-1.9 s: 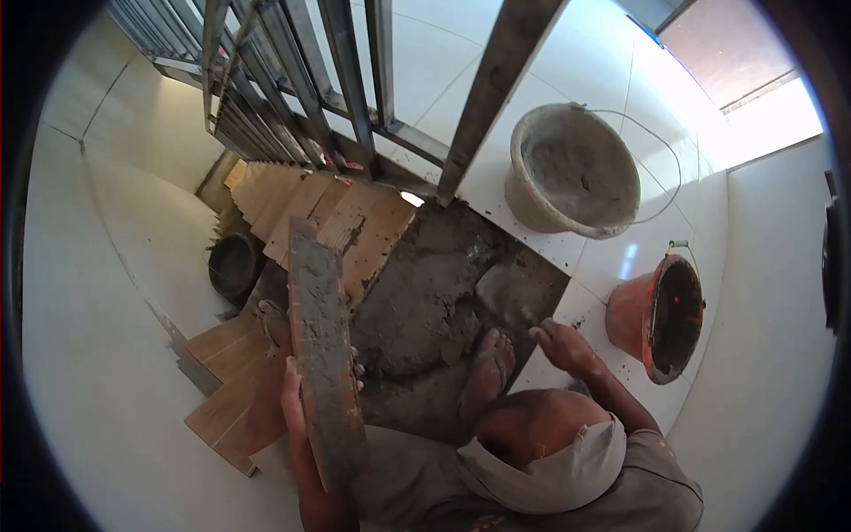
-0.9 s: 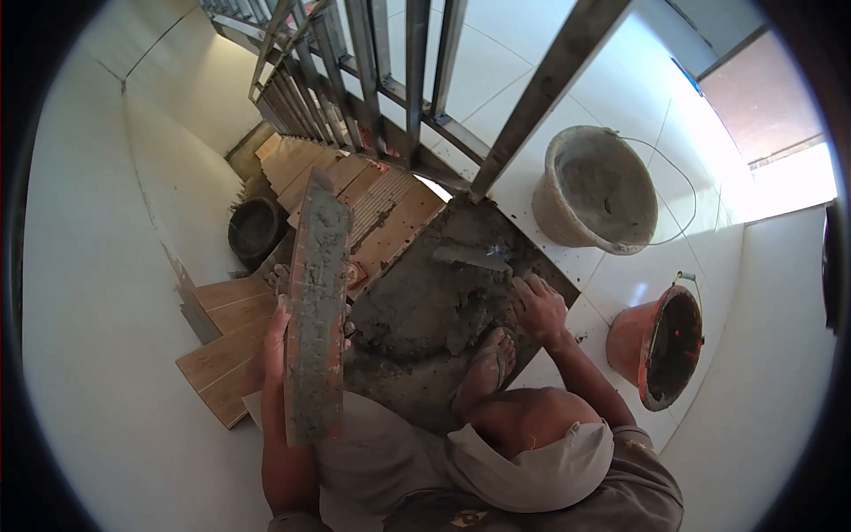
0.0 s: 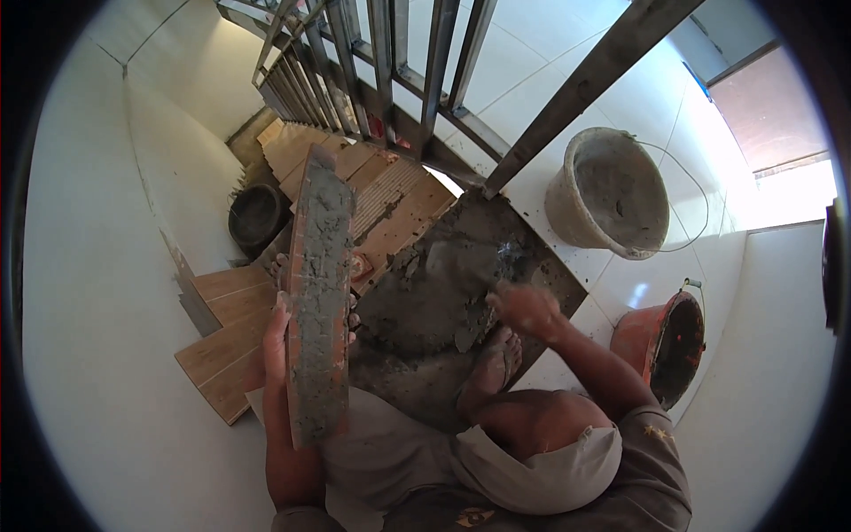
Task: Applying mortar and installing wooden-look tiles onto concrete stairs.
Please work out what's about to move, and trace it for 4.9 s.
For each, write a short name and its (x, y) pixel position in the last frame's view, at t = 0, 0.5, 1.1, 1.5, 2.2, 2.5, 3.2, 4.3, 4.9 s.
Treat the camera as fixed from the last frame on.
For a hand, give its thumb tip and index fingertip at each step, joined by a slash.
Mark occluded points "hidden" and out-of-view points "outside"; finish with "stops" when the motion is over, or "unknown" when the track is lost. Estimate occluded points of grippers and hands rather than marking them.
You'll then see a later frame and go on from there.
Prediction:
ribbed wood-look tile: (320, 295) (325, 294) (328, 292) (332, 292) (340, 288) (340, 292) (339, 290) (291, 347) (262, 348)
steel trowel with wooden handle: (476, 277) (451, 272) (469, 267) (453, 291) (462, 304) (489, 245) (461, 341) (546, 345) (517, 343)
left hand: (278, 297)/(334, 285) (280, 292)/(335, 282) (287, 296)/(340, 284) (290, 297)/(341, 287) (295, 290)/(349, 284) (295, 293)/(347, 286) (300, 292)/(348, 284) (248, 337)/(298, 309) (219, 357)/(260, 317)
right hand: (490, 300)/(504, 300) (470, 288)/(483, 285) (493, 285)/(503, 282) (473, 313)/(478, 315) (487, 319)/(490, 323) (513, 262)/(513, 279) (487, 363)/(486, 353) (558, 375)/(557, 372) (527, 375)/(532, 355)

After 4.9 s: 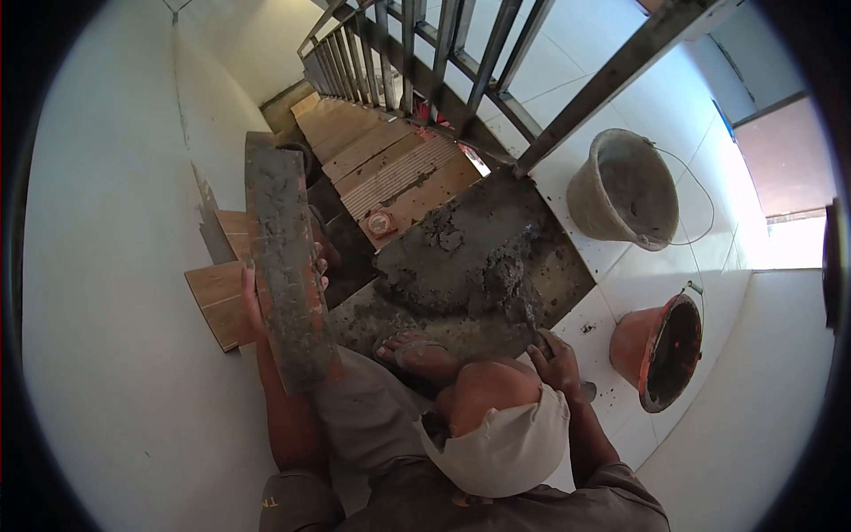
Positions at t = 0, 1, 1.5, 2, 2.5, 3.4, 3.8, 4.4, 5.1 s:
steel trowel with wooden handle: (525, 317) (441, 286) (461, 260) (452, 261) (437, 276) (527, 336) (509, 338) (480, 294) (503, 220)
left hand: (240, 263)/(292, 234) (238, 274)/(285, 247) (233, 277)/(283, 246) (233, 278)/(286, 249) (236, 276)/(285, 246) (240, 277)/(293, 250) (245, 278)/(294, 252) (249, 275)/(301, 253) (245, 284)/(290, 256)
right hand: (531, 349)/(538, 331) (457, 313)/(467, 306) (471, 302)/(479, 291) (467, 288)/(471, 303) (456, 301)/(468, 299) (543, 364)/(549, 366) (521, 363)/(526, 364) (498, 326)/(507, 318) (521, 241)/(532, 246)

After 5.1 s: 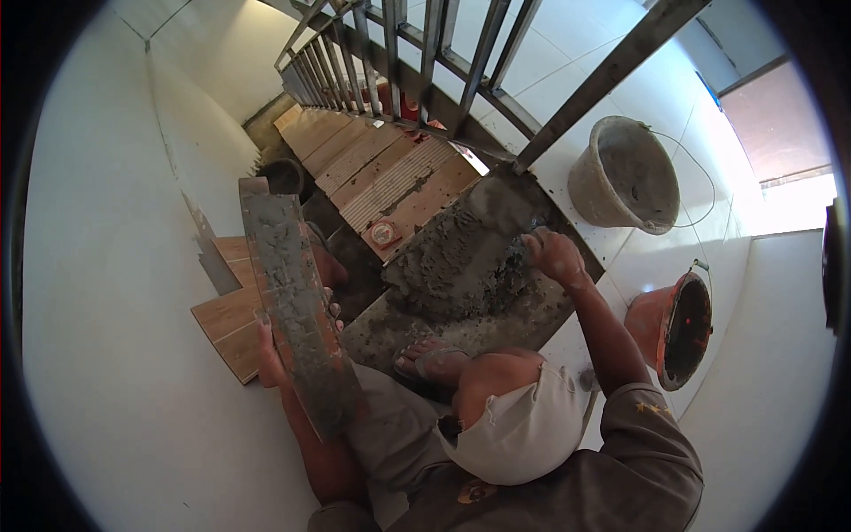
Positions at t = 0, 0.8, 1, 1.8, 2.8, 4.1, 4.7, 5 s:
ribbed wood-look tile: (295, 309) (306, 306) (310, 301) (350, 264) (491, 296) (519, 289) (524, 285) (530, 290)
steel trowel with wooden handle: (508, 218) (440, 295) (500, 254) (570, 289) hidden (570, 312) stops
left hand: (258, 319)/(299, 284) (261, 317)/(307, 281) (265, 311)/(311, 278) (313, 272)/(364, 253) (484, 280)/(475, 271) (464, 202)/(470, 218) (455, 205)/(463, 228) (457, 209)/(460, 226)
right hand: (528, 238)/(539, 241) (467, 313)/(478, 312) (516, 281)/(524, 282) (568, 309)/(574, 301) (522, 288)/(497, 271) (559, 280)/(539, 255) (567, 286)/(558, 264) (571, 301)/(562, 274)

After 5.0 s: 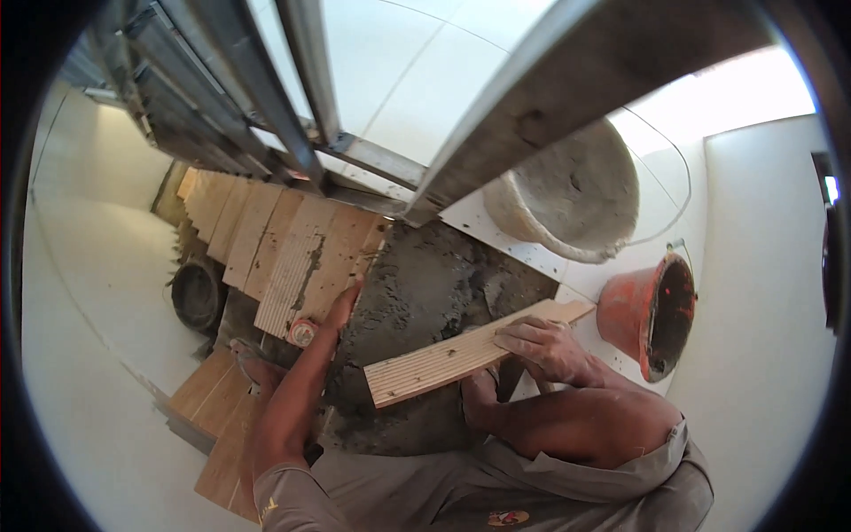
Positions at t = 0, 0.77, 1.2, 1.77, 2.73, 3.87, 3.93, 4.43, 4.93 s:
ribbed wood-look tile: (472, 350) (527, 291) (531, 291) (532, 292) (523, 292) stops
rubber mallet: hidden (584, 383) (584, 383) (584, 383) (584, 383) (584, 383) (584, 383) (584, 383) (572, 314)
left hand: (357, 275)/(372, 281) (348, 275)/(356, 286) (347, 277)/(347, 274) (358, 270)/(363, 283) (363, 289)/(374, 296) (346, 276)/(347, 287) (343, 277)/(346, 287) (345, 281)/(342, 289) (358, 277)/(365, 285)
right hand: (522, 356)/(501, 337) (558, 302)/(546, 288) (557, 302)/(550, 287) (562, 304)/(551, 280) (360, 288)/(371, 272) (542, 357)/(545, 352) (549, 362)/(552, 353) (532, 434)/(537, 385) (581, 365)/(584, 356)

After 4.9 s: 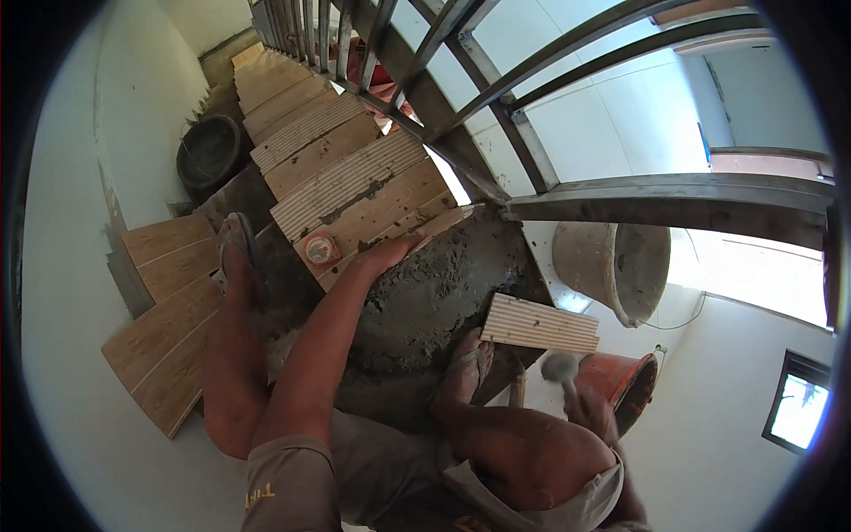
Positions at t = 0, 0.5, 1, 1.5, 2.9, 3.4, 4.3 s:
rubber mallet: (561, 370) (436, 179) (445, 200) (448, 196) (434, 198) (432, 212) (532, 278)
left hand: (428, 232)/(415, 243) (434, 233)/(426, 238) (434, 235)/(429, 242) (434, 236)/(429, 243) (420, 249)/(425, 251) (411, 252)/(410, 256) (417, 241)/(418, 239)
right hand: (567, 408)/(571, 403) (468, 188)/(467, 183) (468, 205)/(466, 200) (464, 191)/(468, 191) (474, 203)/(471, 198) (469, 211)/(470, 208) (550, 340)/(551, 326)

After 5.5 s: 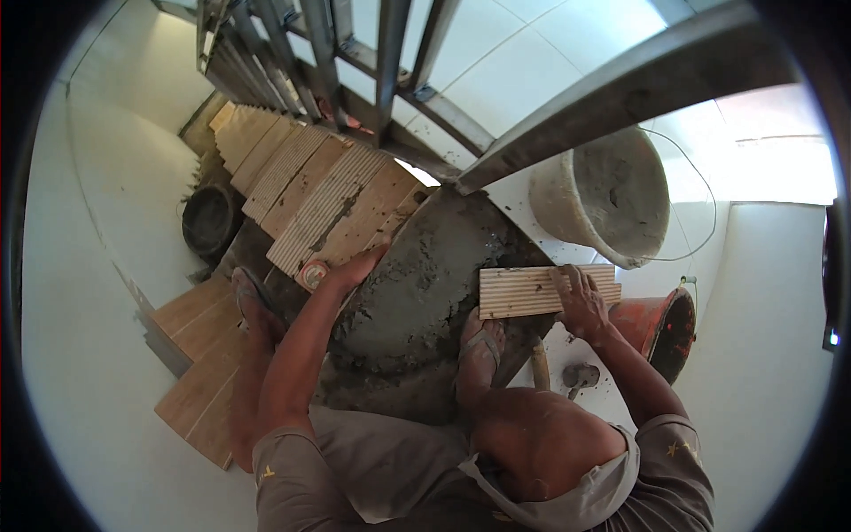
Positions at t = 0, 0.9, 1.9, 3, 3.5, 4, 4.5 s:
ribbed wood-look tile: (548, 290) (426, 317) (405, 277) (403, 276) (402, 278) (399, 288) (399, 288)
left hand: (393, 237)/(387, 255) (398, 236)/(397, 252) (391, 261)/(388, 258) (396, 256)/(401, 250) (390, 253)/(393, 252) (370, 230)/(384, 244) (386, 256)/(384, 247)
right hand: (563, 312)/(557, 269) (445, 331)/(400, 305) (433, 296)/(378, 265) (412, 289)/(375, 270) (412, 302)/(377, 274) (563, 376)/(569, 357) (558, 402)/(568, 390)

